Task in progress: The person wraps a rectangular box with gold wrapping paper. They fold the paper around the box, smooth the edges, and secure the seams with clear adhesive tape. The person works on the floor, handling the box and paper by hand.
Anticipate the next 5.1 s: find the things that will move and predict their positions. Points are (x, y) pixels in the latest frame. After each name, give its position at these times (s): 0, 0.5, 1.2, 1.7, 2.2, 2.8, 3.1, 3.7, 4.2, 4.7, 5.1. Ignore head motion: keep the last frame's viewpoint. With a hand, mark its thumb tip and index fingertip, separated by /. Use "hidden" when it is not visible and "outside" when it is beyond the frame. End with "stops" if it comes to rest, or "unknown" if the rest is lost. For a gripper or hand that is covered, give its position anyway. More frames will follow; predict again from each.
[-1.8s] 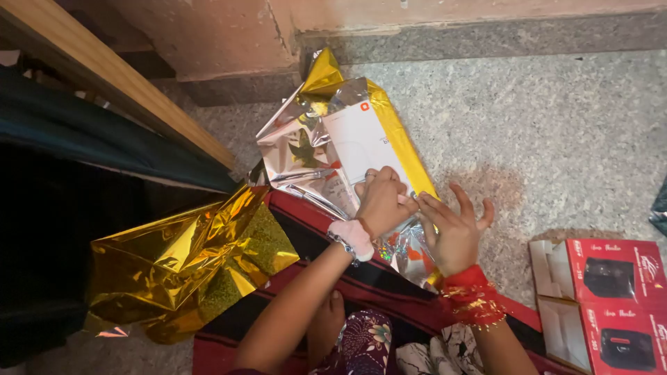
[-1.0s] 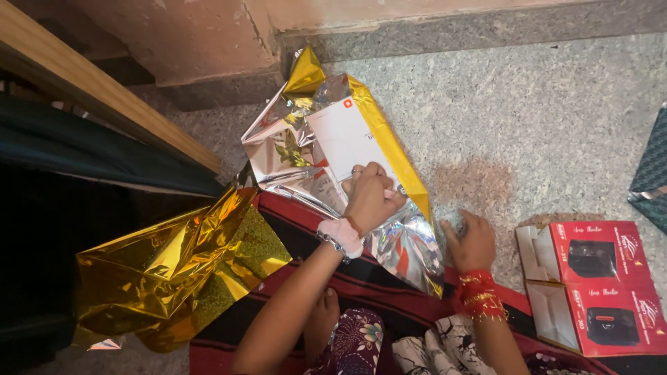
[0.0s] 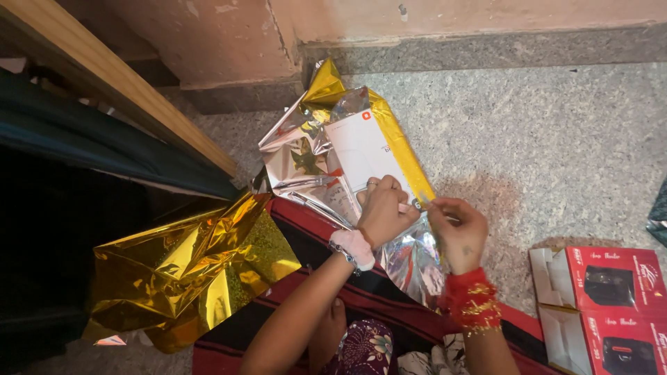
right hand: (433, 209)/(437, 202) (424, 208)/(430, 200) (421, 212)/(426, 205) (458, 233)/(464, 225) (430, 224)/(445, 210) (422, 212)/(425, 206) (420, 212)/(422, 207) (418, 219)/(421, 209) (414, 233)/(418, 214) (412, 248)/(411, 232) (421, 238)/(430, 202)

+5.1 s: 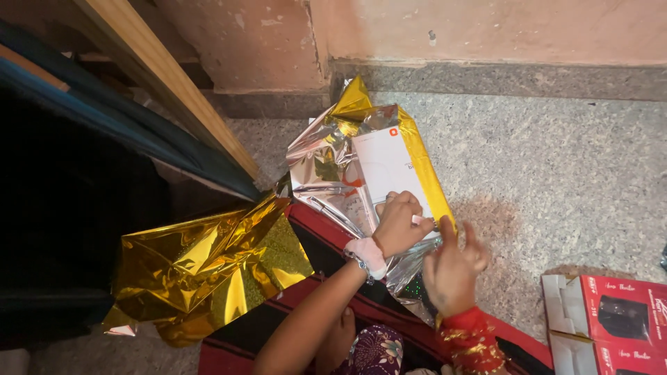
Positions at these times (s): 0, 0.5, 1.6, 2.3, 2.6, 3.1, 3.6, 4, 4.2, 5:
white LED lamp box: (392, 181) (393, 183) (391, 185) (394, 189) (394, 189) (394, 189) (404, 187) (416, 186) (416, 186) (430, 205)
gold wrapping paper with silver backing: (373, 190) (374, 193) (370, 186) (375, 189) (371, 193) (374, 186) (383, 190) (399, 195) (400, 196) (419, 217)
small roll of clear tape: (417, 220) (417, 219) (415, 220) (363, 254) (358, 248) (351, 239) (366, 245) (313, 242) hidden hidden
left hand: (428, 224)/(417, 222) (429, 224)/(418, 221) (428, 224)/(419, 222) (395, 269)/(364, 235) (411, 309)/(405, 297) (367, 250)/(352, 228) (386, 252)/(373, 230) (327, 247)/(302, 231) (330, 226)/(300, 208) (342, 237)/(299, 214)
right hand: (435, 252)/(447, 217) (433, 259)/(452, 221) (466, 235)/(465, 205) (413, 282)/(425, 259) (419, 281)/(425, 270) (383, 284)/(449, 254) (471, 256)/(482, 239) (488, 279)/(482, 278) (447, 269)/(425, 269) (445, 269)/(512, 274)

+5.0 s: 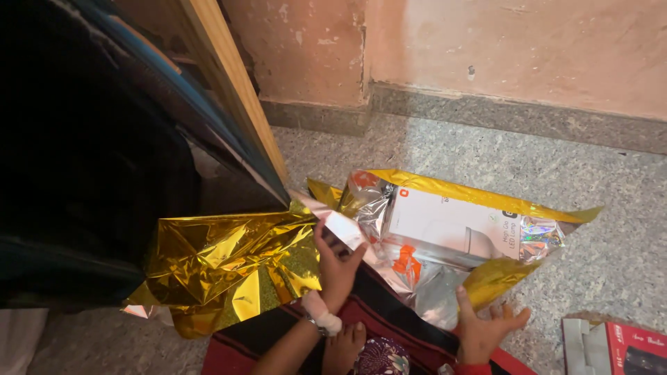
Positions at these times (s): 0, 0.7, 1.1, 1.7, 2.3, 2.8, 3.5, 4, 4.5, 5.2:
white LED lamp box: (453, 227) (467, 212) stops
gold wrapping paper with silver backing: (443, 237) (442, 239) (443, 239) (447, 232) (451, 231) (452, 223) (454, 225) (452, 222) (453, 222) (454, 228)
left hand: (364, 248)/(325, 220) (340, 273)/(336, 238) (384, 269)/(408, 248) (358, 235)/(365, 229) (375, 216)/(377, 211) (383, 230)/(381, 216) (384, 222)/(389, 214) (383, 224)/(379, 209) (386, 216)/(387, 210) (389, 214)/(391, 210)
right hand: (461, 293)/(528, 306) (533, 319)/(525, 286) (496, 348)/(488, 312) (558, 333)/(551, 318) (566, 271)/(574, 262) (484, 267)/(491, 251) (505, 254)/(503, 250) (498, 251)/(500, 246) (521, 270)/(527, 261) (539, 262)/(534, 252)

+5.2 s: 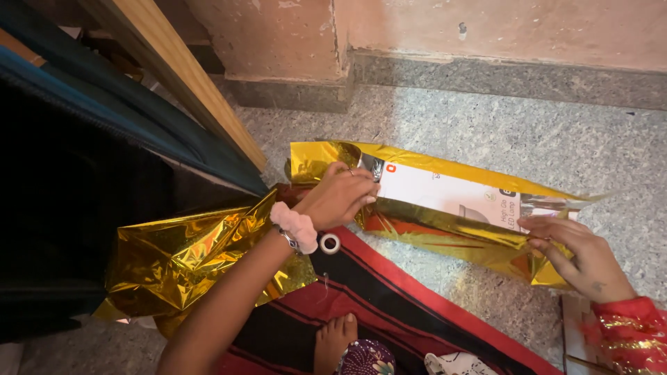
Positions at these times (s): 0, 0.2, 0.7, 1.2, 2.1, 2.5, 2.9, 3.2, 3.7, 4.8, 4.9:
white LED lamp box: (448, 200) (448, 200) (448, 200) (448, 200) (448, 200) (448, 200) (448, 200) (448, 200) (448, 200) (478, 200) (474, 212)
left hand: (372, 201)/(374, 195) (364, 203)/(369, 199) (362, 200)/(368, 194) (366, 198)/(371, 188) (357, 195)/(367, 184) (362, 201)/(357, 195) (361, 199)/(359, 195) (367, 189)/(364, 187) (368, 179)/(369, 175) (375, 182)/(381, 181) (371, 193)/(376, 192)
right hand: (535, 244)/(531, 233) (529, 249)/(524, 238) (521, 255)/(517, 242) (517, 258)/(516, 249) (531, 253)/(529, 246) (535, 248)/(535, 239) (536, 256)/(541, 243) (541, 244)/(540, 243) (544, 239)/(534, 240) (538, 250)/(534, 256) (534, 263)/(530, 267)

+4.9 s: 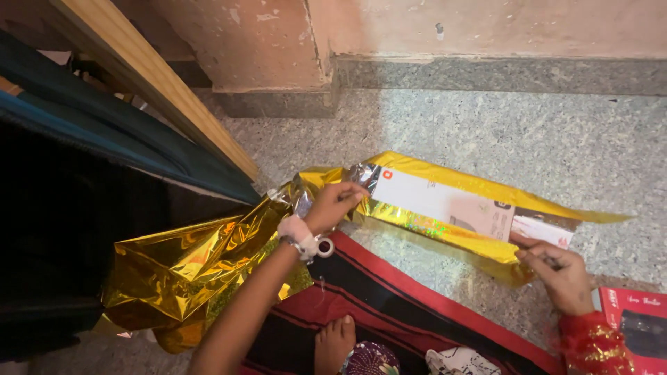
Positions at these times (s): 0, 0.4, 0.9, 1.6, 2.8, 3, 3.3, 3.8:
white LED lamp box: (442, 207) (445, 214) (444, 208) (447, 193) (448, 191) (450, 188) (446, 191) (435, 176)
gold wrapping paper with silver backing: (438, 216) (440, 220) (440, 214) (442, 199) (443, 197) (446, 195) (446, 197) (438, 185)
left hand: (362, 196)/(367, 195) (366, 202)/(368, 201) (368, 199)/(369, 198) (372, 182)/(376, 179) (395, 209)/(404, 198) (393, 207)/(404, 190) (401, 210)/(405, 193) (418, 211)/(412, 196)
right hand: (527, 257)/(523, 262) (525, 254)/(521, 261) (523, 245)/(519, 247) (519, 224)/(527, 224) (505, 227)/(492, 216) (496, 223)/(493, 214) (474, 222)/(489, 220) (439, 184)/(499, 179)

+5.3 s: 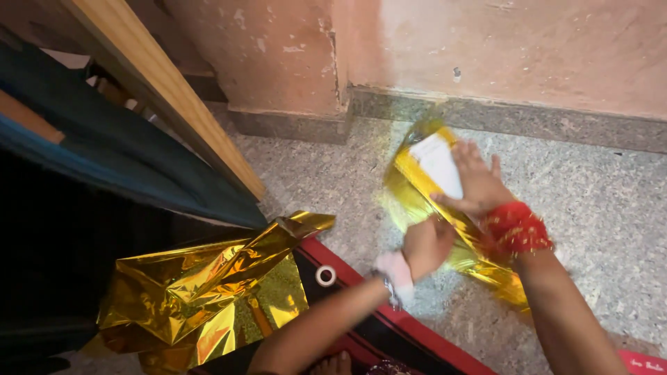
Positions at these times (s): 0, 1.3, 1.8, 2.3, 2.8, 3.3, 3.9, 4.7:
white LED lamp box: (459, 193) (452, 241) (451, 243) (452, 246) stops
gold wrapping paper with silver backing: (453, 208) (449, 246) (449, 248) (449, 252) stops
left hand: (454, 227)/(446, 229) (433, 237)/(415, 206) (436, 240)/(409, 200) (433, 237)/(415, 201) (431, 237)/(417, 203) (436, 235)/(421, 200) (434, 251)/(409, 207) (438, 246)/(415, 208)
right hand: (434, 200)/(458, 147) (470, 250)/(487, 219) (478, 255)/(491, 230) (478, 263)/(496, 244) (476, 254)/(497, 239) (476, 257)/(489, 241) (479, 257)/(491, 243) (481, 257)/(494, 248)

